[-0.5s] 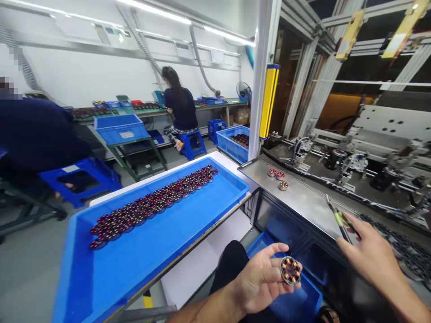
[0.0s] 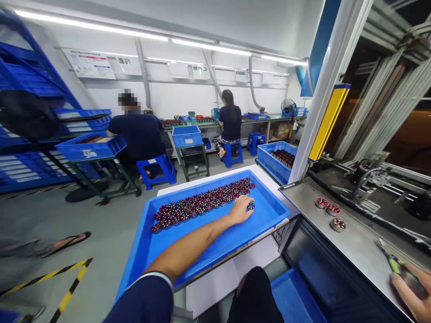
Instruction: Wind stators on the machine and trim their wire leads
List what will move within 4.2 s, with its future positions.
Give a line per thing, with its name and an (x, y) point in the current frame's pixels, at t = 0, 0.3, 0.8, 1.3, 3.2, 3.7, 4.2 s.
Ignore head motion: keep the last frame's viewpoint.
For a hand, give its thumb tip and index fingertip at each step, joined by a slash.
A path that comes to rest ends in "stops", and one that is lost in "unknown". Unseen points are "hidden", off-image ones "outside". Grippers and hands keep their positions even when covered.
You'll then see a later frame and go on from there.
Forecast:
copper-wound stator: (250, 205) (252, 189) stops
red-wound stator: (321, 204) (321, 204) (321, 204) (318, 203) outside outside outside
green-handled cutting pliers: (425, 292) (410, 279) (393, 264) (403, 271) stops
left hand: (256, 207)/(256, 201) (259, 192)/(257, 187) (307, 196)/(306, 190) (328, 211)/(325, 194) outside unknown

